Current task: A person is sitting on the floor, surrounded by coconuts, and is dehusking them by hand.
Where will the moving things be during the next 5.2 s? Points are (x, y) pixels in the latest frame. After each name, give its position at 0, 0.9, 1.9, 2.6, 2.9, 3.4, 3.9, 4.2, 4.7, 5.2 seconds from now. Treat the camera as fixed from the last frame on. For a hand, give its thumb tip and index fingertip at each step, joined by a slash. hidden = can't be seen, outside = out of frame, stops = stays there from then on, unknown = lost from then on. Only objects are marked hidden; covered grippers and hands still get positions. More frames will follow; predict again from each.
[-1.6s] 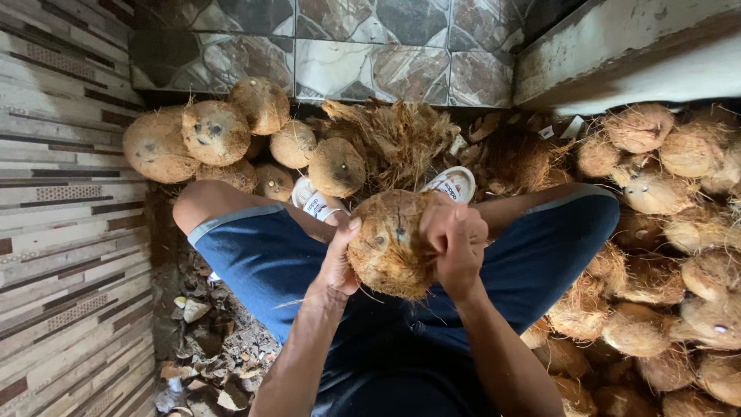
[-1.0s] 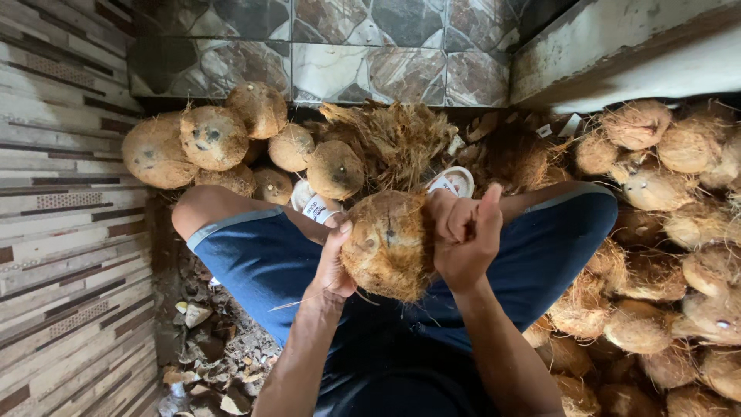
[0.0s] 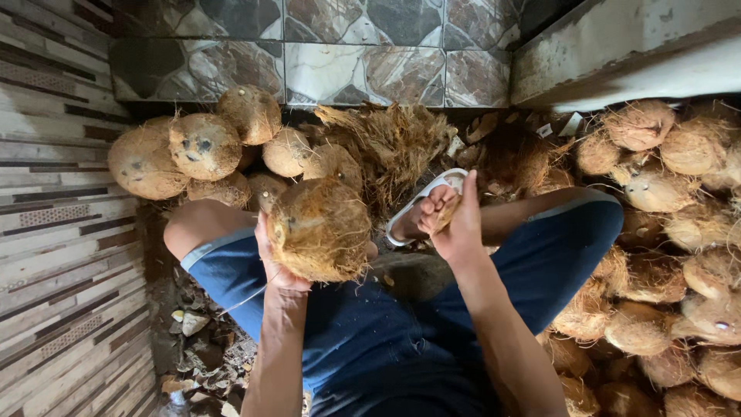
partly husked coconut: (320, 229) (346, 225) hidden (354, 220) (360, 224) (397, 242) (394, 251) (396, 257) stops
strip of coconut husk: (446, 213) (390, 176) hidden hidden hidden hidden hidden hidden hidden hidden
left hand: (313, 233)/(335, 228) (298, 210)/(333, 202) unknown
right hand: (475, 178)/(436, 204) (389, 181)/(394, 170) (351, 158)/(384, 122) (396, 122)/(395, 111) (431, 175)/(386, 170) (466, 211)/(416, 174) (481, 261)/(440, 236) (455, 284)/(419, 289) (445, 278)/(423, 297) (442, 283)/(432, 305)

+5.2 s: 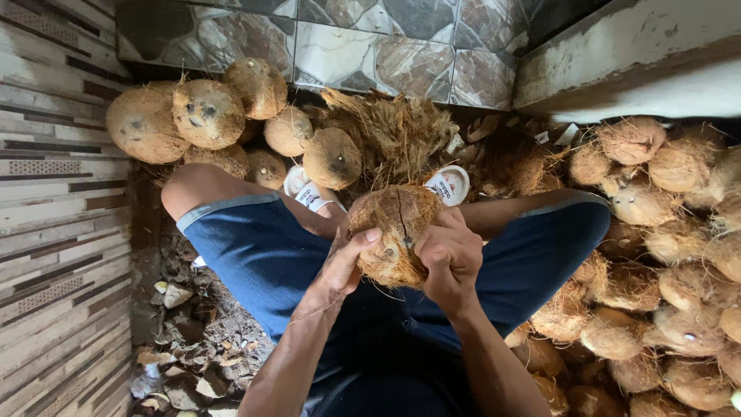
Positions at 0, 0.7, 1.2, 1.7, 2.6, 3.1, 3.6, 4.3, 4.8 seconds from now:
partly husked coconut: (395, 235) (397, 232) (399, 231) (398, 229) (396, 226) (394, 227) (359, 242) (387, 212) (371, 212)
left hand: (383, 226)/(365, 199) (382, 226)/(361, 200) (380, 222)/(369, 201) (375, 217)/(373, 198) (373, 220)/(365, 198) (346, 212)/(371, 205) (313, 227)/(319, 225) (316, 214)/(351, 185) (338, 198)/(342, 177)
right hand: (445, 253)/(430, 278) (454, 239)/(436, 273) (444, 234)/(433, 270) (464, 229)/(429, 253) (442, 237)/(433, 269) (522, 214)/(484, 266) (655, 195)/(605, 227) (449, 177)/(413, 181) (418, 177)/(396, 196)

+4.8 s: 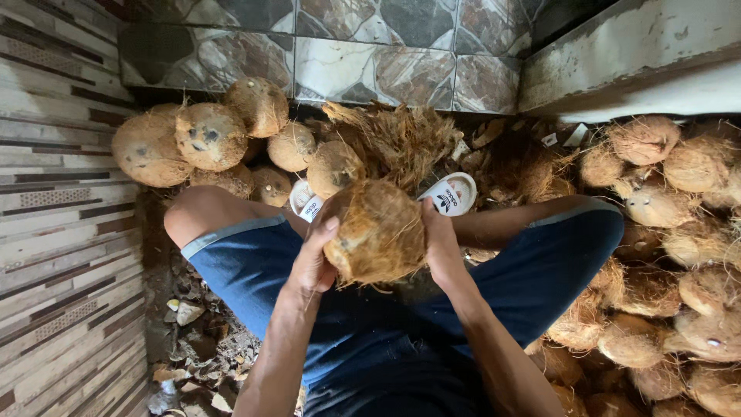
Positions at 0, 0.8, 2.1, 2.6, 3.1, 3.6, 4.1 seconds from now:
partly husked coconut: (374, 232) (360, 248) (358, 230) (354, 261) (363, 228) (360, 244) (369, 229)
left hand: (338, 221)/(344, 195) (309, 225)/(334, 228) (310, 210)/(324, 213) (305, 238)/(322, 247) (321, 196)/(332, 197) (319, 219)/(330, 216) (329, 204)/(345, 202)
right hand: (419, 196)/(398, 213) (422, 165)/(392, 183) (366, 146)/(413, 125) (377, 149)/(411, 119) (417, 166)/(426, 142) (419, 158)/(426, 162) (419, 186)/(398, 183)

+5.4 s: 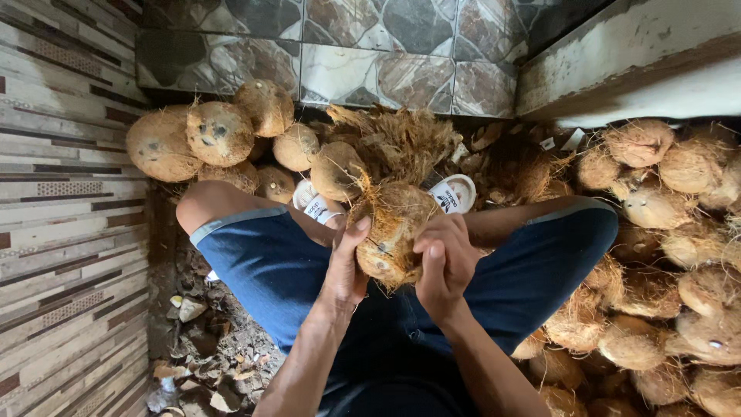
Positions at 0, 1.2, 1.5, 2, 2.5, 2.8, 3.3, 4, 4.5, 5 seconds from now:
left hand: (371, 214)/(362, 202) (379, 208)/(359, 200) (380, 215)/(359, 201) (386, 216)/(358, 203) (389, 206)/(362, 199) (387, 204)/(357, 193) (378, 207)/(352, 195) (361, 212)/(362, 189) (363, 215)/(362, 192) (350, 210)/(368, 198)
right hand: (444, 246)/(414, 260) (449, 235)/(422, 261) (458, 233)/(434, 269) (459, 233)/(433, 272) (467, 217)/(436, 251) (469, 217)/(443, 265) (460, 224)/(428, 252) (477, 208)/(443, 243) (490, 221)/(450, 261) (477, 242)/(424, 258)

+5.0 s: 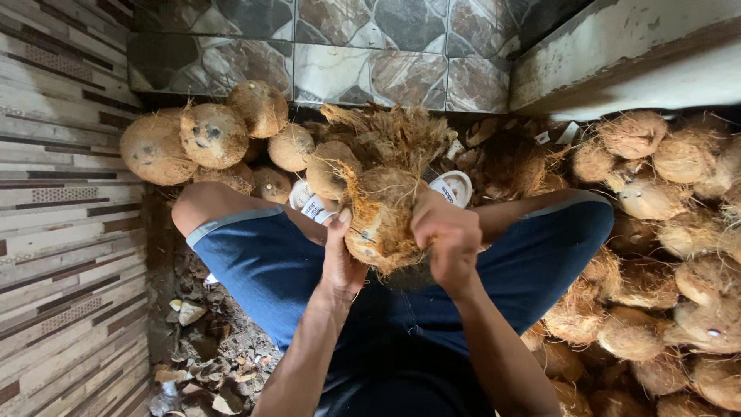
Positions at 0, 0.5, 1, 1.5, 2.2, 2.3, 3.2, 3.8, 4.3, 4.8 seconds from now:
partly husked coconut: (386, 219) (375, 219) (332, 211) (337, 207) (342, 221) (340, 221) (351, 192) (383, 204) (385, 237) (388, 237)
strip of coconut husk: hidden (508, 206) (470, 183) (421, 172) (422, 125) hidden hidden hidden hidden hidden
left hand: (346, 207)/(364, 194) (323, 217)/(354, 201) (280, 209)/(307, 197) (288, 207)/(312, 202) (298, 218)/(320, 213) (297, 221)/(319, 213) (309, 188)/(330, 180) (324, 182)/(331, 171) (348, 218)/(359, 208) (358, 223)/(358, 213)
right hand: (473, 235)/(421, 253) (579, 168)/(533, 212) (516, 144)/(473, 171) (416, 178)/(422, 161) (421, 136)/(423, 126) (416, 128)/(437, 119) (416, 110)/(410, 110) (412, 180)/(402, 159) (441, 190)/(406, 177) (448, 230)/(416, 247)

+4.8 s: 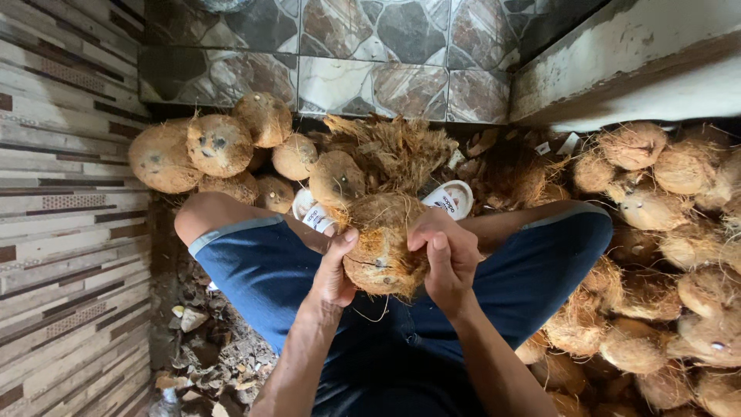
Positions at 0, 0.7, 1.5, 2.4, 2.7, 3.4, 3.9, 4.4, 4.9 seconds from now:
left hand: (358, 231)/(358, 221) (365, 234)/(357, 221) (361, 228)/(359, 214) (366, 229)/(354, 214) (368, 226)/(359, 210) (365, 229)/(382, 225) (363, 234)/(375, 226) (359, 223)/(380, 221) (354, 225)/(381, 223)
right hand: (443, 239)/(413, 255) (431, 237)/(422, 274) (431, 237)/(413, 267) (436, 235)/(422, 274) (456, 216)/(435, 264) (483, 207)/(454, 258) (466, 217)/(438, 265) (479, 209)/(439, 250) (493, 208)/(461, 258)

